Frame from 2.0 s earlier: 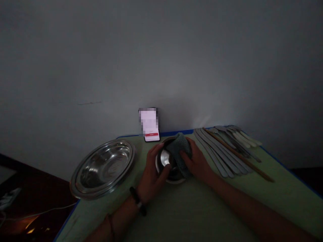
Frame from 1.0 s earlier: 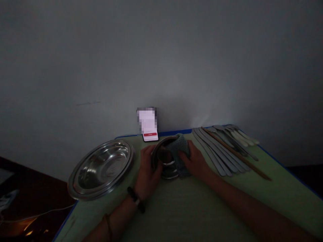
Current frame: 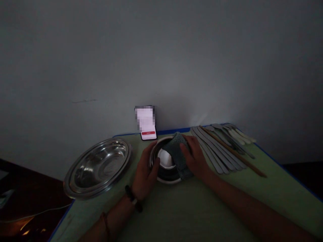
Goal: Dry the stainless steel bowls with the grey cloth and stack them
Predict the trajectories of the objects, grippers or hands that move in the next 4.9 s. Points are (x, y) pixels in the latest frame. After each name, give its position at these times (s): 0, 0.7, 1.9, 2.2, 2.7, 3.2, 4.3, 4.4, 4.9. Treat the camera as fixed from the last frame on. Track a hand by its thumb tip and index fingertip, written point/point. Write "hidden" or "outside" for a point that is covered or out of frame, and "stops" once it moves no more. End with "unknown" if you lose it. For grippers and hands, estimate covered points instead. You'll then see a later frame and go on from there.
left hand: (159, 158)/(157, 142) (167, 163)/(161, 142) (164, 161)/(159, 145) stops
right hand: (182, 145)/(180, 137) (181, 149)/(182, 144) (179, 149)/(180, 143) (179, 148)/(180, 144) (179, 146)/(183, 147) stops

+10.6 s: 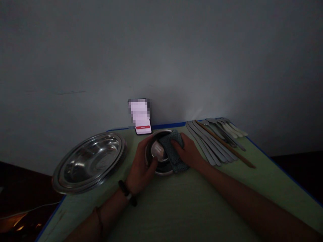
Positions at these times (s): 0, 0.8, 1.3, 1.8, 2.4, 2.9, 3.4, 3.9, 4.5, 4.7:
small stainless steel bowl: (163, 152) (162, 152) (163, 152) (164, 149) (165, 145) (158, 147) (162, 145) (161, 147) stops
grey cloth: (174, 149) (174, 149) (173, 149) (174, 149) (169, 136) (172, 144) (177, 137) (174, 144) stops
left hand: (157, 158)/(153, 136) (157, 158)/(153, 136) (157, 158)/(153, 137) (156, 160)/(158, 139) (155, 151)/(154, 139) (151, 149)/(150, 140) (155, 151)/(153, 139) (153, 150)/(150, 136) (156, 152)/(154, 138) (155, 153)/(154, 137)
right hand: (173, 140)/(177, 143) (173, 141)/(176, 142) (173, 140)/(176, 143) (173, 140)/(175, 142) (176, 138)/(167, 133) (172, 137)/(171, 139) (176, 137)/(175, 127) (175, 137)/(173, 135) stops

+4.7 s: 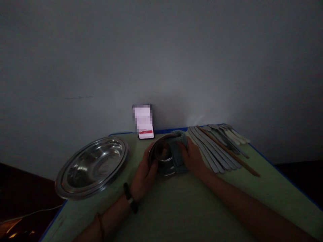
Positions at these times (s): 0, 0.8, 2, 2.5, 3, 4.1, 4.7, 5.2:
left hand: (158, 158)/(157, 142) (158, 156)/(158, 143) (161, 163)/(154, 140) (155, 160)/(152, 142) (153, 156)/(154, 145) (154, 160)/(152, 145) (156, 157)/(153, 147) (156, 160)/(158, 143)

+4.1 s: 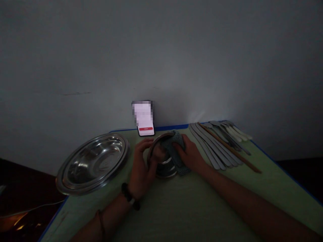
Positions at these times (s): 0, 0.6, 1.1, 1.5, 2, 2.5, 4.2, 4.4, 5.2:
small stainless steel bowl: (164, 154) (165, 153) (165, 153) (165, 154) (166, 151) (163, 154) (155, 146) (153, 143) (158, 143)
grey cloth: (176, 151) (176, 150) (176, 150) (177, 148) (177, 150) (177, 149) (190, 136) (187, 137) (182, 136)
left hand: (154, 156)/(152, 142) (156, 154)/(153, 144) (156, 157)/(158, 140) (153, 155)/(155, 140) (156, 155)/(153, 136) (153, 151)/(153, 140) (154, 158)/(148, 136) (154, 155)/(143, 135) (155, 154)/(148, 135)
right hand: (175, 143)/(175, 139) (175, 142)/(176, 141) (175, 143)/(176, 141) (176, 142)/(176, 140) (176, 142)/(178, 145) (178, 147)/(173, 140) (197, 122)/(189, 124) (192, 128)/(186, 126) (195, 121)/(176, 122)

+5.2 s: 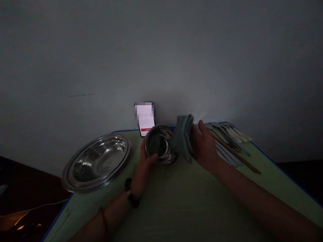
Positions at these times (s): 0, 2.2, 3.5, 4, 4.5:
small stainless steel bowl: (159, 143) (165, 150) hidden (155, 147) hidden
grey cloth: (183, 136) (162, 160) (164, 154) (165, 150) (166, 152)
left hand: (157, 153)/(150, 135) (149, 146)/(154, 138) unknown
right hand: (196, 122)/(177, 123) (160, 172)/(153, 166) (159, 175)/(151, 161) (168, 163)/(158, 161) (166, 168)/(155, 160)

